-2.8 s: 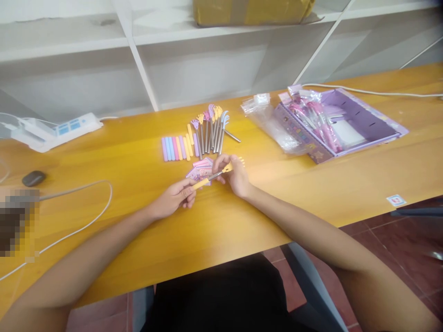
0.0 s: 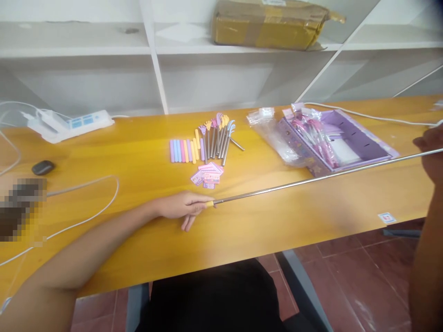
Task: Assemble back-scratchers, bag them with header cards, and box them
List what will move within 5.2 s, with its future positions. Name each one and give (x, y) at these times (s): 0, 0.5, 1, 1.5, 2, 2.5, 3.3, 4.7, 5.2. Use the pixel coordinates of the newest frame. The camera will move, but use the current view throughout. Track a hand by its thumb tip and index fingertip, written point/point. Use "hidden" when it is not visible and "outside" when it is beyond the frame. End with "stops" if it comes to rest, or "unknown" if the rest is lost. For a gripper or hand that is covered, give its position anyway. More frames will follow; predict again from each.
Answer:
yellow telescopic back-scratcher: (325, 176) (324, 174) (300, 160) (229, 178) (210, 193) (204, 199) (207, 197) (328, 186) (337, 196)
left hand: (209, 206)/(216, 209) (208, 205)/(199, 215) (207, 201)/(198, 212) (206, 199)/(196, 210) (207, 197)/(197, 208) (209, 204)/(203, 212) (211, 203)/(196, 216) (213, 218)/(196, 226) (211, 213)/(196, 225)

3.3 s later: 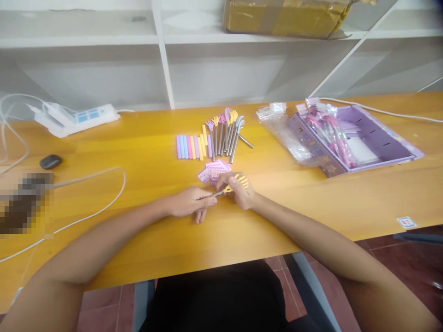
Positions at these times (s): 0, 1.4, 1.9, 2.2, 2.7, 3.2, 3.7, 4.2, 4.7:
yellow telescopic back-scratcher: (215, 195) (352, 186) (362, 197) (359, 183) (240, 180) (238, 182) (219, 192) (217, 199) (218, 197)
left hand: (220, 201)/(204, 214) (222, 216)/(204, 224) (219, 211)/(203, 223) (220, 210)/(202, 223) (217, 204)/(201, 217) (215, 202)/(200, 214) (218, 198)/(206, 211) (219, 205)/(206, 212) (219, 201)/(202, 209)

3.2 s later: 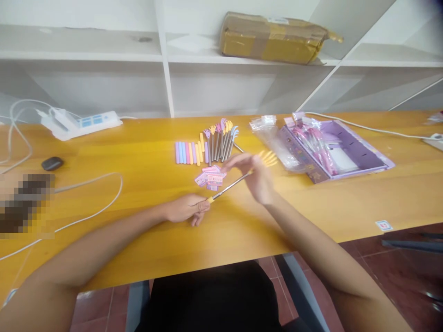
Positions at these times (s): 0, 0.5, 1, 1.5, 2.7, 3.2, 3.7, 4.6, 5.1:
yellow telescopic back-scratcher: (232, 185) (215, 194) (213, 201) (214, 199) (346, 197) (339, 193) (308, 176) (209, 199) (207, 190)
left hand: (212, 203)/(198, 216) (214, 200)/(203, 212) (215, 207)/(203, 214) (215, 203)/(199, 211) (213, 216)/(199, 223) (213, 213)/(200, 222) (214, 208)/(202, 217) (211, 203)/(200, 216) (207, 194)/(200, 205)
right hand: (252, 158)/(224, 172) (228, 174)/(207, 191) (218, 185)/(205, 195) (221, 181)/(212, 194) unknown

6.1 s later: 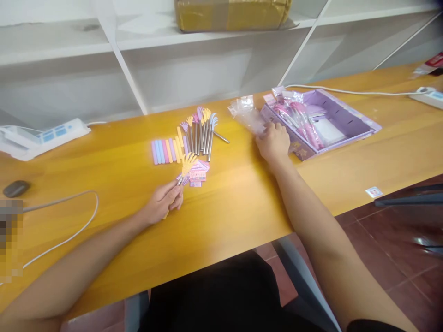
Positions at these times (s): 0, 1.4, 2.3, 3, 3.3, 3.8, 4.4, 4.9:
yellow telescopic back-scratcher: (179, 183) hidden (209, 166) (197, 174) (196, 178) (193, 179) (176, 177) (164, 170)
clear plastic bag: (256, 124) (179, 158) (130, 156) (130, 158) (126, 155) (123, 149) (119, 163) (137, 166)
right hand: (257, 135)/(265, 127) (181, 181)/(189, 181) (209, 159)/(207, 171) (192, 177)/(194, 180) (190, 179)/(190, 181) (190, 179)/(186, 179) (190, 178)/(195, 186) (191, 182)/(188, 176)

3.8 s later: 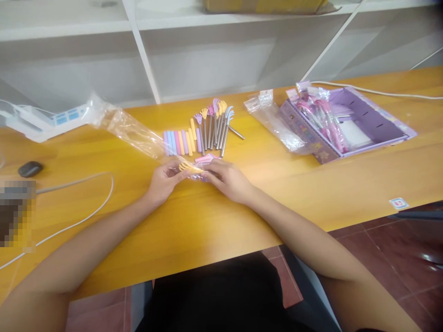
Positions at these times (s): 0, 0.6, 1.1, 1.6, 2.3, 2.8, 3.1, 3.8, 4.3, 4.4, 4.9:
yellow telescopic back-scratcher: (206, 172) (189, 170) (177, 161) (166, 163) (170, 153) (169, 153) (176, 156) (175, 157) (176, 158) (176, 158) (179, 168)
clear plastic bag: (137, 136) (132, 150) (150, 154) (153, 153) (169, 150) (166, 149) (170, 147) (167, 147) (168, 146) (169, 147) (167, 155)
left hand: (189, 172)/(186, 167) (186, 169)/(184, 167) (168, 150)/(170, 157) (197, 183)/(195, 180) (185, 165)/(189, 167) (189, 169)/(192, 170) (195, 177)/(196, 181) (200, 192)/(199, 185) (200, 191)/(202, 183) (201, 191)/(201, 186) (202, 192)/(199, 195)
right hand: (203, 172)/(198, 173) (203, 172)/(207, 180) (205, 176)/(202, 169) (195, 194)/(204, 177) (209, 177)/(196, 163) (201, 187)/(199, 186) (200, 188)/(199, 186) (199, 185)/(199, 180) (196, 189)/(202, 181) (196, 190)/(205, 186) (198, 188)/(210, 189)

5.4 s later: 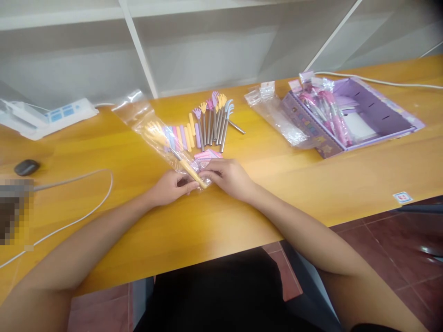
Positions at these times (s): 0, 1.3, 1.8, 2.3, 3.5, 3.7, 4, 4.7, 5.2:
yellow telescopic back-scratcher: (177, 158) (184, 152) (202, 169) (201, 209) (201, 235) stops
clear plastic bag: (165, 144) (180, 144) (202, 160) (201, 210) (201, 237) stops
pink header card: hidden hidden hidden hidden (207, 161) (209, 158) (203, 162) (200, 167) (198, 173)
left hand: (199, 185)/(195, 189) (194, 179)/(190, 186) (197, 200)/(192, 203) (187, 170)/(190, 169) (192, 172)/(190, 175) (194, 172)/(190, 173) (192, 168)/(187, 168) stops
right hand: (199, 173)/(202, 179) (205, 173)/(209, 176) (202, 165)/(198, 164) (198, 208)/(199, 206) (208, 167)/(210, 160) (208, 159)/(209, 162) (210, 162)/(206, 166) (204, 169)/(209, 165) (203, 171)/(203, 171)

